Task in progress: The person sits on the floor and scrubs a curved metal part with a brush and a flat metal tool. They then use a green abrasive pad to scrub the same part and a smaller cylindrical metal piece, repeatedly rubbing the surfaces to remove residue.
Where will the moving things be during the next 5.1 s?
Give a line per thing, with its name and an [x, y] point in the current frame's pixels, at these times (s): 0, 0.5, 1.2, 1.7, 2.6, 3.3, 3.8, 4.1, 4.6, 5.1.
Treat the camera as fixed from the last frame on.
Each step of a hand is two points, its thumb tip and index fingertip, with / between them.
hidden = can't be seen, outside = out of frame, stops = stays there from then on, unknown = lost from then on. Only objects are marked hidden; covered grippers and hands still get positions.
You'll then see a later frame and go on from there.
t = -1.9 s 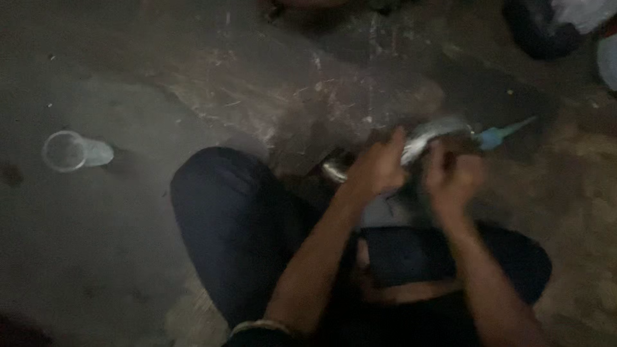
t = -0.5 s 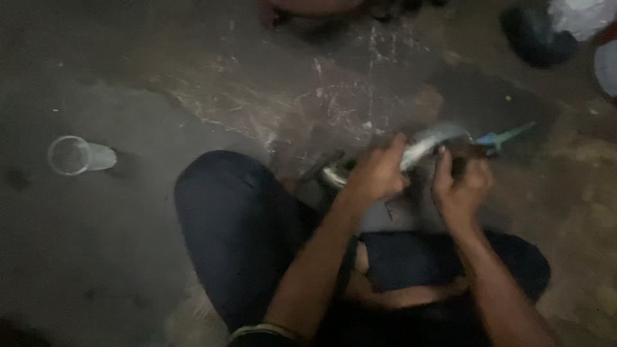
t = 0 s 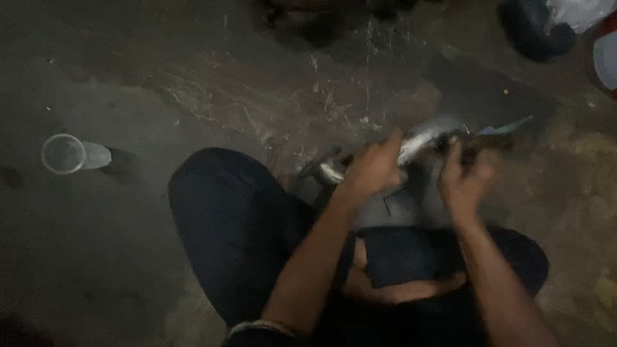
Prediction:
flat metal hacksaw blade: [480, 142] [481, 141] [480, 137] [484, 135] [468, 139] [471, 137] [474, 135] [469, 135] [484, 130] [479, 130]
right hand: [456, 146]/[461, 157] [459, 140]/[470, 152] [459, 142]/[462, 154] [457, 135]/[458, 144] [444, 141]/[450, 151] [451, 140]/[453, 141] [452, 139]/[458, 143] [448, 135]/[459, 148] [458, 128]/[464, 134] [458, 132]/[458, 140]

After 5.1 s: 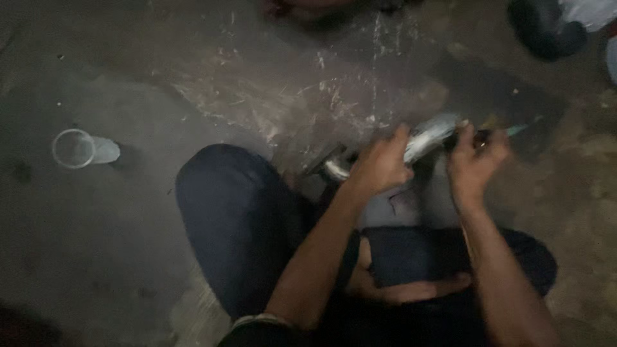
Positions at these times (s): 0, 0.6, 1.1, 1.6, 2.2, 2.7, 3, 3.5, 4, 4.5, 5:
flat metal hacksaw blade: [487, 129] [500, 130] [503, 134] [513, 135] [512, 128] [509, 130] [497, 128] [496, 131] [499, 132] [504, 130] [489, 133]
left hand: [407, 171]/[405, 140] [406, 168]/[405, 138] [403, 167]/[405, 132] [403, 177]/[402, 138] [404, 173]/[403, 145] [407, 176]/[406, 147] [411, 177]/[409, 136] [408, 179]/[408, 142] [413, 174]/[406, 136] [408, 174]/[407, 128] [404, 171]/[406, 136]
right hand: [465, 130]/[465, 138] [471, 137]/[471, 143] [475, 136]/[473, 145] [478, 134]/[477, 145] [485, 134]/[488, 139] [481, 135]/[498, 139] [473, 129]/[485, 132] [474, 129]/[480, 137] [472, 138]/[473, 143] [477, 131]/[477, 140] [462, 132]/[467, 133]

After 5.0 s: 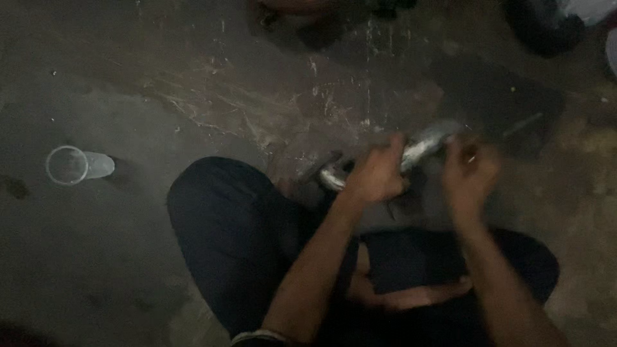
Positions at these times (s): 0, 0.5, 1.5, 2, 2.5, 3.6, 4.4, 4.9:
curved shiny metal pipe: [409, 156] [406, 154] [394, 141] [441, 150] [422, 143] [400, 156] [398, 146] [394, 145]
flat metal hacksaw blade: [479, 138] [474, 135] [564, 200] [559, 218] [497, 192] [503, 205] stops
blue-green paintbrush: [505, 134] [505, 134] [505, 134] [505, 134] [505, 134] [525, 136] [469, 190] [453, 207]
left hand: [398, 179]/[399, 144] [400, 179]/[398, 138] [389, 176]/[391, 125] [432, 167]/[463, 129] [426, 169]/[440, 120] [383, 177]/[410, 136] [397, 153]/[417, 120] [391, 162]/[398, 134]
right hand: [452, 138]/[458, 139] [452, 136]/[456, 141] [529, 189]/[534, 197] [531, 206]/[533, 213] [478, 196]/[474, 201] [519, 150]/[519, 132] [458, 221]/[461, 194] [448, 221]/[448, 203]

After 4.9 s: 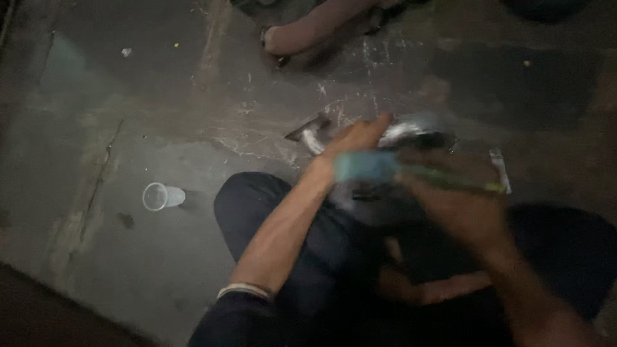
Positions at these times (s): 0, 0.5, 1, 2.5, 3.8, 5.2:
curved shiny metal pipe: [380, 138] [374, 146] [378, 141] [380, 163] [367, 141] [376, 143]
flat metal hacksaw blade: [500, 171] [500, 171] [500, 171] [500, 171] [489, 171] [474, 116]
blue-green paintbrush: [397, 171] [445, 145] [488, 129] [502, 184] [544, 137] [544, 137]
left hand: [380, 153]/[382, 128] [382, 149]/[395, 121] [371, 159]/[382, 120] [382, 165]/[399, 152] [374, 167]/[362, 129] [368, 159]/[371, 134]
right hand: [402, 185]/[398, 170] [466, 153]/[476, 146] [507, 141]/[520, 135] [512, 179]/[519, 174] [490, 186]/[502, 181] [448, 120]/[450, 121]

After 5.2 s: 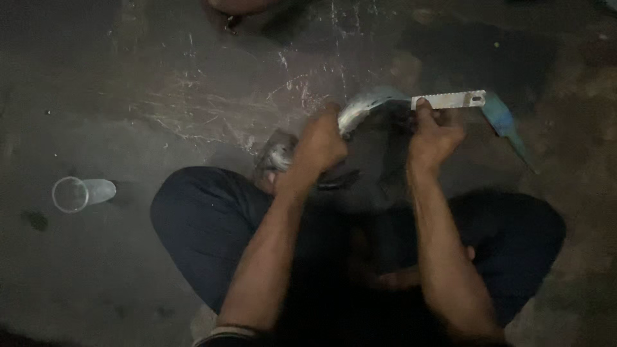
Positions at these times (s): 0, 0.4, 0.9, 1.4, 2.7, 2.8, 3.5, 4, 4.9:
flat metal hacksaw blade: [448, 100] [437, 100] [441, 103] [445, 102] [440, 95] [437, 89] [432, 67] [425, 73] [424, 83]
left hand: [335, 140]/[338, 111] [346, 141]/[341, 115] [339, 141]/[338, 112] [343, 139]/[340, 112] [338, 138]/[338, 111] [342, 139]/[339, 108] stops
right hand: [422, 102]/[422, 103] [410, 100]/[410, 103] [421, 102]/[419, 110] [422, 103]/[433, 111] [411, 101]/[414, 113] [397, 103]/[398, 113] [402, 88]/[407, 98] [395, 95]/[397, 99] [397, 97]/[398, 102]

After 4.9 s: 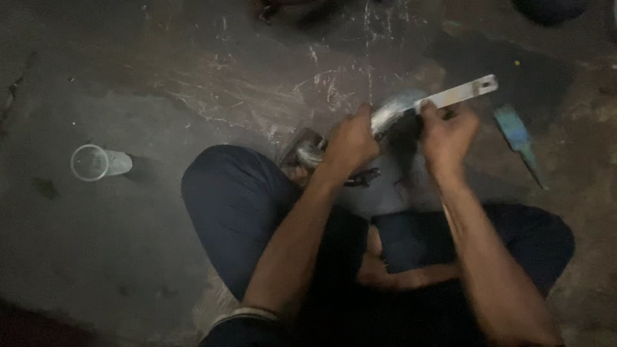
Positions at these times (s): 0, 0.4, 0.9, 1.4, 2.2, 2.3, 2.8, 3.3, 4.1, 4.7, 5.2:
flat metal hacksaw blade: [456, 93] [451, 97] [449, 95] [470, 100] [475, 89] [466, 93] [464, 88] stops
left hand: [369, 140]/[367, 119] [377, 143]/[370, 114] [371, 145]/[367, 129] [377, 149]/[369, 117] [373, 144]/[370, 119] [372, 140]/[371, 114] [369, 145]/[369, 119] [370, 140]/[369, 116] [381, 150]/[369, 118] [373, 139]/[369, 117] [375, 145]/[370, 114]
right hand: [428, 104]/[428, 109] [426, 104]/[428, 112] [424, 104]/[425, 109] [443, 105]/[446, 101] [440, 101]/[442, 103] [437, 101]/[440, 102] [438, 100]/[441, 93] [435, 103]/[437, 102] [435, 101]/[437, 99] [439, 100]/[443, 105] [440, 101]/[441, 104]

